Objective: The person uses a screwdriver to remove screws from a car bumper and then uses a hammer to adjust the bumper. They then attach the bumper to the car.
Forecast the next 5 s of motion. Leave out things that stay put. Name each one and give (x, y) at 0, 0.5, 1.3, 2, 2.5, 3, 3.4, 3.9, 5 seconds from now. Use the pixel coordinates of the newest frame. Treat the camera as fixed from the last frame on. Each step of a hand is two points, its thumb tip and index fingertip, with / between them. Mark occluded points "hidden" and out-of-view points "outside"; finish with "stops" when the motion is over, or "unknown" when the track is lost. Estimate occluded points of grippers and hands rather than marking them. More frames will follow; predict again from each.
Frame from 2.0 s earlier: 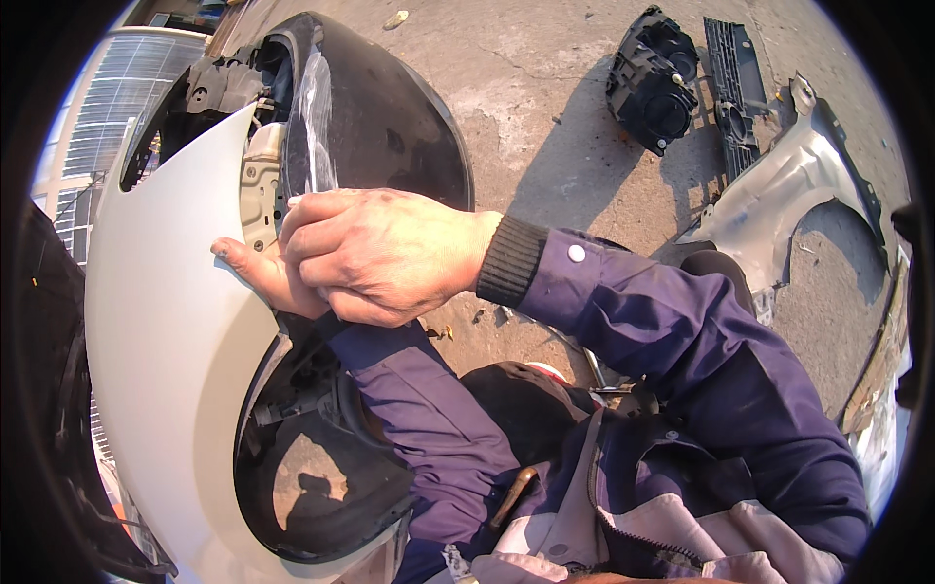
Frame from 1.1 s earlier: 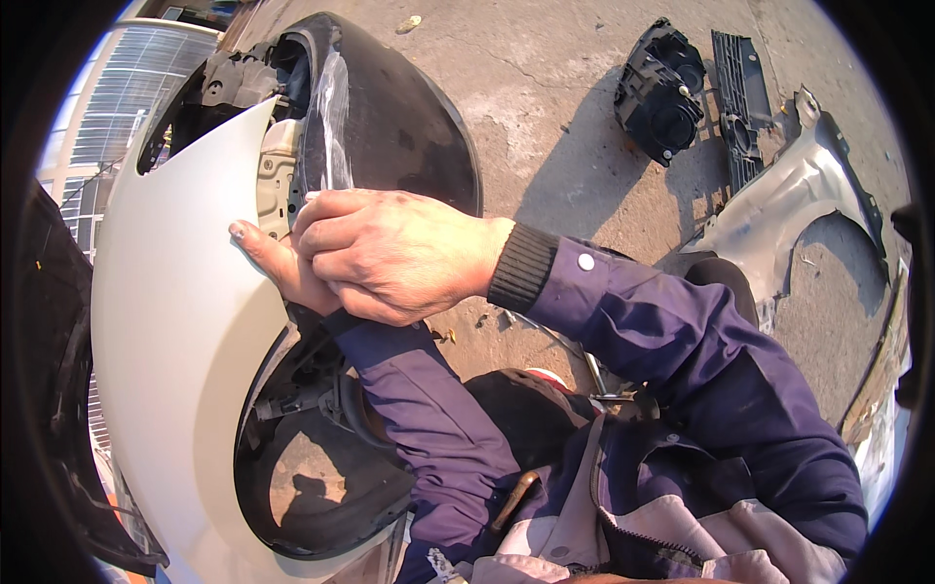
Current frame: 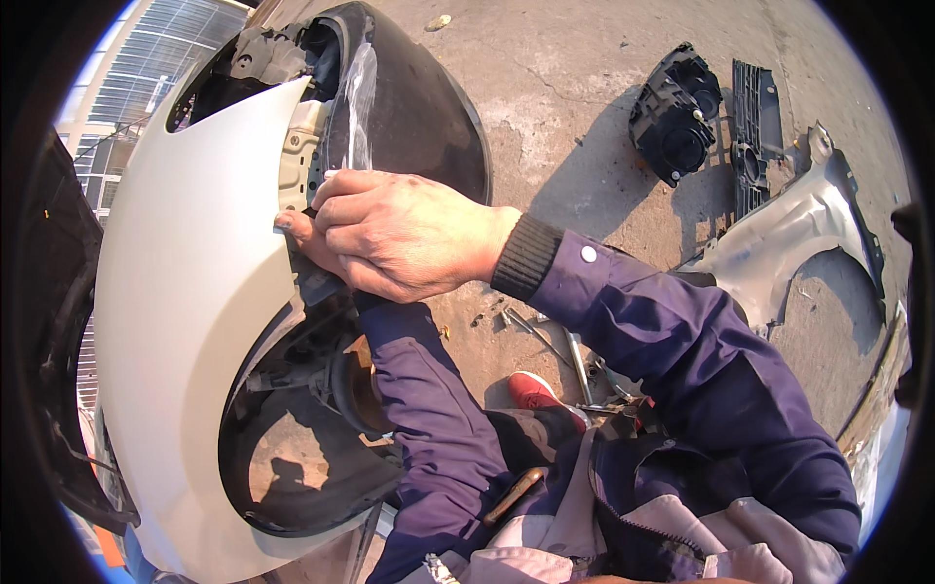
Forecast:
black car bumper: (409, 117) (396, 110) (387, 107) (393, 110) (393, 107) (398, 114) stops
left hand: (284, 213)/(288, 188) (317, 197)/(330, 177) (357, 186)/(367, 173) (344, 190)/(352, 178) (344, 192)/(349, 183) (333, 201)/(336, 191) (296, 208)/(317, 209) (297, 212)/(307, 195) (299, 209)/(317, 208)

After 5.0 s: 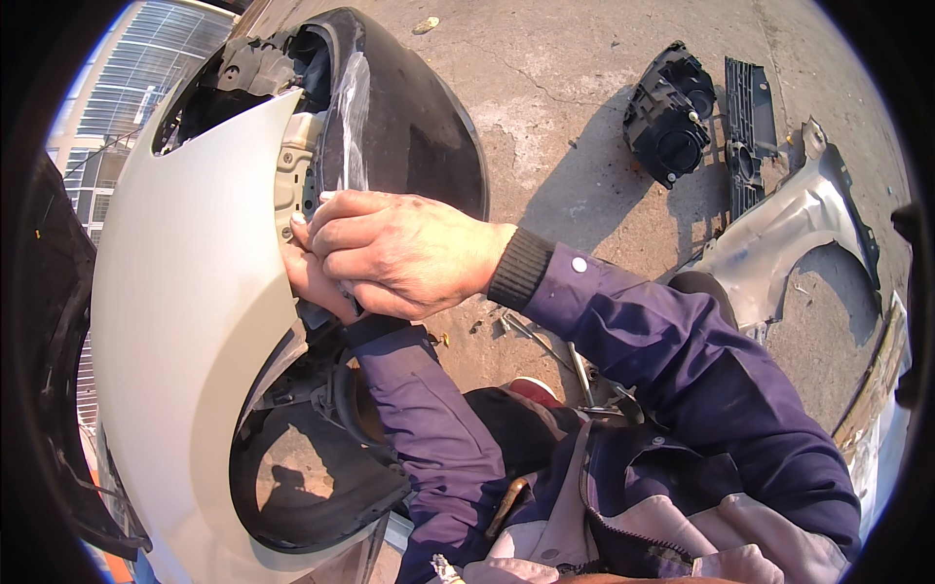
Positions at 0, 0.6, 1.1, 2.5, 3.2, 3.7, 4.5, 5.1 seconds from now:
black car bumper: (400, 124) (399, 124) (409, 130) (395, 122) (405, 257) (407, 268) (387, 134) (392, 125)
lit cigarette: (446, 571) (446, 571) (446, 571) (446, 571) (446, 571) (446, 571) (446, 571) (414, 574)
left hand: (295, 227)/(312, 224) (289, 230)/(318, 216) (301, 243)/(328, 229) (307, 233)/(326, 215) (389, 213)/(316, 194) (340, 232)/(326, 199) (331, 354)/(337, 328) outside/(459, 550)
right hand: (359, 291)/(344, 275) (363, 284)/(351, 273) (362, 298)/(351, 290) (369, 288)/(347, 271) (362, 249)/(332, 250) (356, 258)/(330, 251) (352, 285)/(324, 269) (349, 285)/(327, 274)

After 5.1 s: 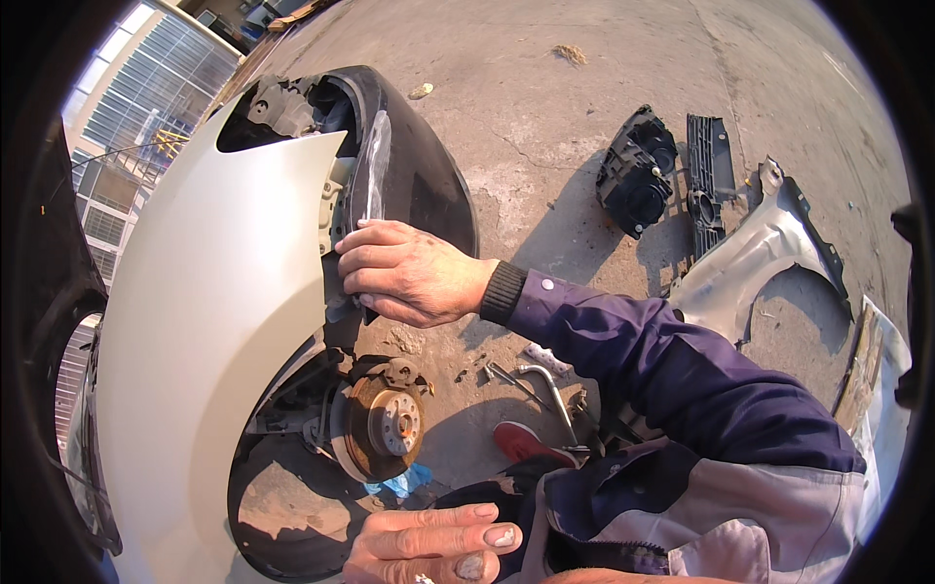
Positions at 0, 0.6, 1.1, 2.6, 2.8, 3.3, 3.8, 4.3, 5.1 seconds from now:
black car bumper: (412, 172) (405, 172) (394, 281) (426, 223) (433, 225) (380, 274) (404, 262) stops
lit cigarette: (424, 578) (421, 566) (409, 401) outside stops
left hand: (463, 579)/(484, 516) (437, 568)/(449, 489) (400, 420)/(398, 398) outside/(516, 537) (412, 554)/(413, 472) (300, 472)/(317, 430) (290, 455)/(307, 422) (299, 434)/(310, 412) (336, 401)/(320, 398)
right hand: (370, 301)/(351, 288) (373, 297)/(354, 286) (373, 279)/(352, 275) (365, 295)/(349, 286) (366, 294)/(348, 285) (407, 274)/(390, 259) (561, 331)/(567, 330) (563, 343)/(565, 342) (554, 348)/(555, 349)

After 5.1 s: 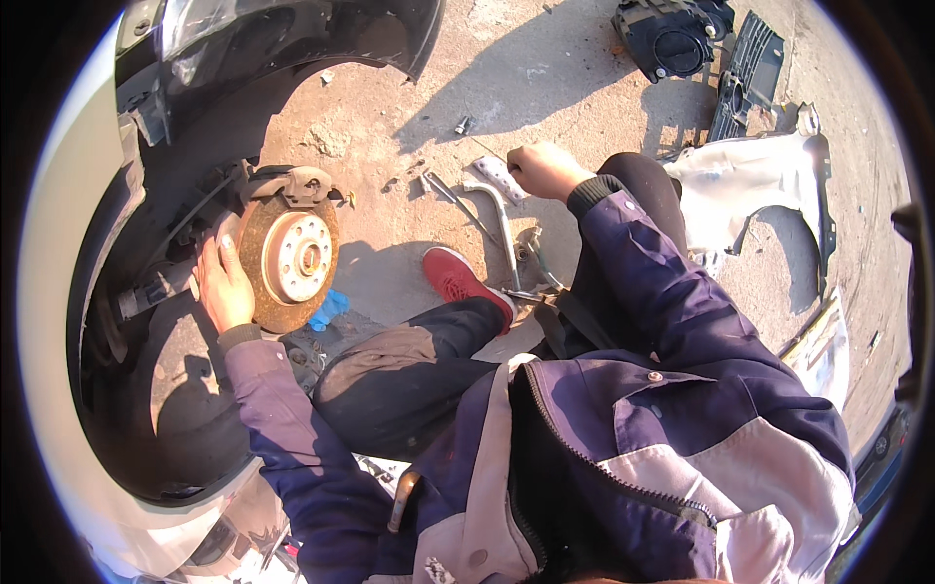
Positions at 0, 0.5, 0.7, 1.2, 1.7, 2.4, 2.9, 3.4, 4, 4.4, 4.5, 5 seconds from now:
black car bumper: (299, 29) (299, 29) (299, 29) (299, 29) (299, 29) (299, 29) outside outside outside outside outside outside
left hand: (226, 238)/(211, 235) (244, 235)/(214, 232) (246, 238)/(219, 239) (245, 243)/(229, 238) (246, 238)/(218, 237) (267, 91)/(161, 79) (311, 79)/(217, 41) (345, 71)/(239, 29) (346, 64)/(236, 27) (342, 70)/(235, 33) stops
right hand: (515, 171)/(515, 171) (387, 214)/(372, 208) (357, 209)/(353, 203) (351, 206)/(348, 204) (387, 221)/(385, 215) (507, 109)/(506, 97) unknown

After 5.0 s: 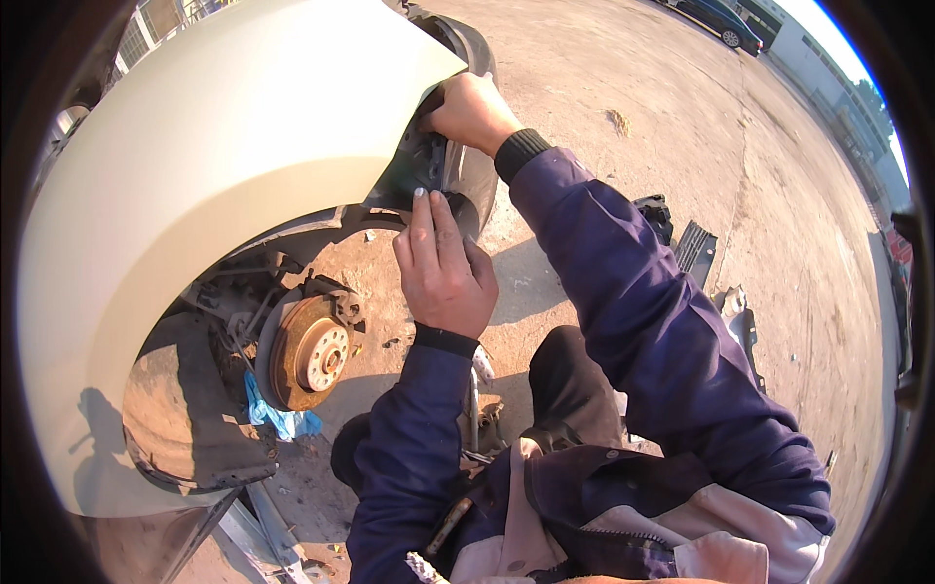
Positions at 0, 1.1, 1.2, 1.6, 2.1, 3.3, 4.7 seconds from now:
left hand: (459, 244)/(436, 193) (455, 246)/(435, 198) (455, 246)/(434, 198) (453, 247)/(435, 197) (450, 248)/(435, 199) (447, 249)/(431, 200) (417, 212)/(399, 182)

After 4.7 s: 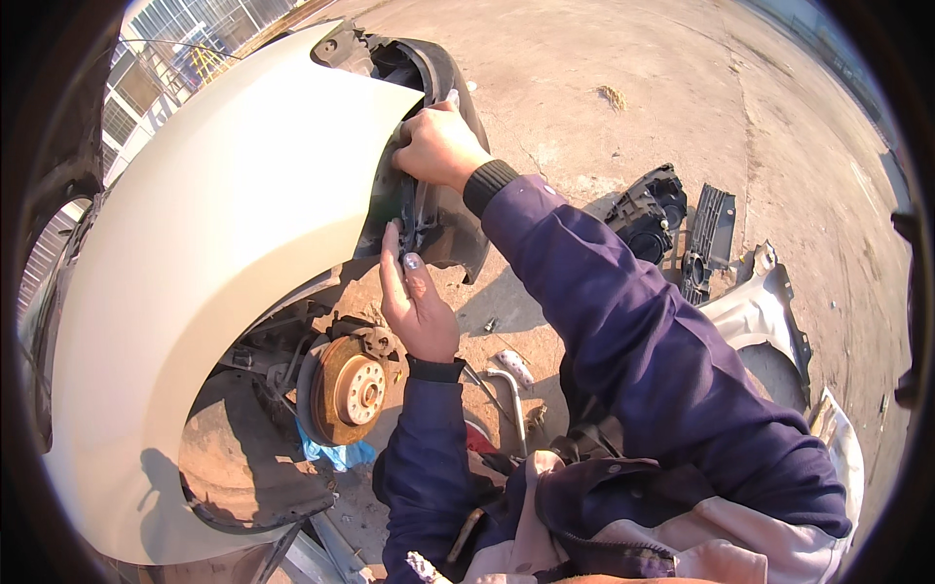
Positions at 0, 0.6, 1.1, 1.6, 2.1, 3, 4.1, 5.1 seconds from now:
black car bumper: (453, 201) (455, 193) (456, 192) (451, 198) (456, 196) (455, 200) (457, 190) (462, 181)
left hand: (407, 253)/(387, 225) (380, 217)/(396, 191) (389, 182)/(399, 169) (386, 163)/(382, 158) (386, 165)/(379, 162) (388, 170)/(386, 166) (391, 175)/(371, 174) (393, 172)/(371, 170)
right hand: (404, 155)/(409, 144) (407, 155)/(414, 139) (416, 142)/(409, 133) (407, 128)/(415, 122) (410, 140)/(407, 140) (402, 138)/(404, 140) (398, 144)/(401, 128) (423, 142)/(418, 132)

